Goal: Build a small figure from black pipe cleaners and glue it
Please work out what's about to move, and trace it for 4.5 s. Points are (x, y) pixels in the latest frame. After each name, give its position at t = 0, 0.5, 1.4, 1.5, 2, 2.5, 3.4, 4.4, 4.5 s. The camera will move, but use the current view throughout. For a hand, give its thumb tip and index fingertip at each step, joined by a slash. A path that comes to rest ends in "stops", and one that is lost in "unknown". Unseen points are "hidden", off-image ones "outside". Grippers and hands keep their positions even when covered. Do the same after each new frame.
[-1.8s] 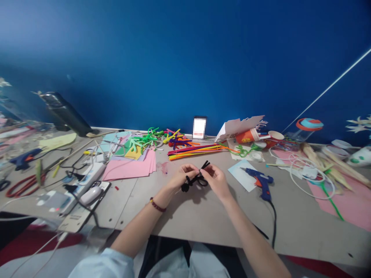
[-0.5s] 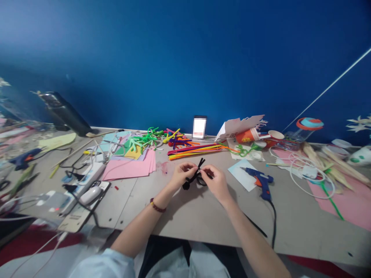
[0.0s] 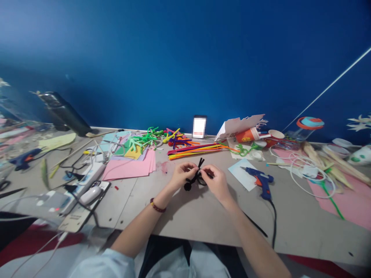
black pipe cleaner figure: (196, 175) (196, 174) (198, 170) (198, 170) (200, 167) (200, 168) (197, 168) stops
left hand: (199, 169)/(196, 169) (200, 168)/(197, 169) (192, 164)/(194, 161) (192, 167)/(194, 164) (198, 171)/(201, 165) (197, 171)/(201, 167) (195, 168)/(198, 167) stops

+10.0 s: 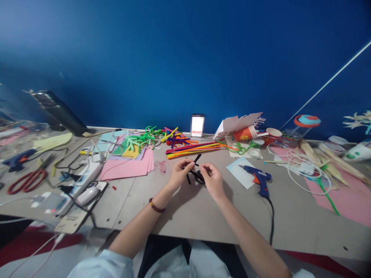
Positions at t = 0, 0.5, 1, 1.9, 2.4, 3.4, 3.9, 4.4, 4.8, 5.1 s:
right hand: (201, 166)/(200, 168) (200, 167)/(199, 169) (200, 167)/(199, 169) (203, 168)/(202, 163) (202, 168)/(198, 167) (204, 166)/(201, 165) (205, 166)/(202, 168) (210, 160)/(211, 162) (211, 161)/(210, 158) (206, 164)/(206, 161)

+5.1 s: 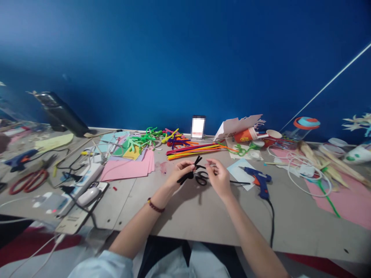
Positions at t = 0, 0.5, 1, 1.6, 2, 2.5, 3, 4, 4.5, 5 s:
left hand: (194, 166)/(194, 165) (196, 169)/(195, 163) (197, 170)/(192, 166) (197, 170)/(192, 166) (196, 169)/(194, 163) (197, 168)/(192, 166) (197, 170)/(191, 167) (181, 157)/(176, 165) unknown
right hand: (207, 165)/(206, 162) (200, 170)/(199, 171) (199, 171)/(197, 170) (198, 170)/(198, 171) (200, 169)/(198, 171) (201, 170)/(198, 172) (201, 171)/(199, 172) (206, 165)/(207, 168) stops

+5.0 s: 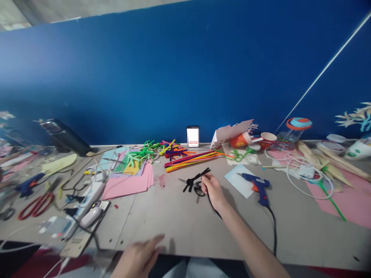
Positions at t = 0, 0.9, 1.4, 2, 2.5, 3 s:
left hand: (159, 256)/(166, 242) (197, 179)/(198, 180) stops

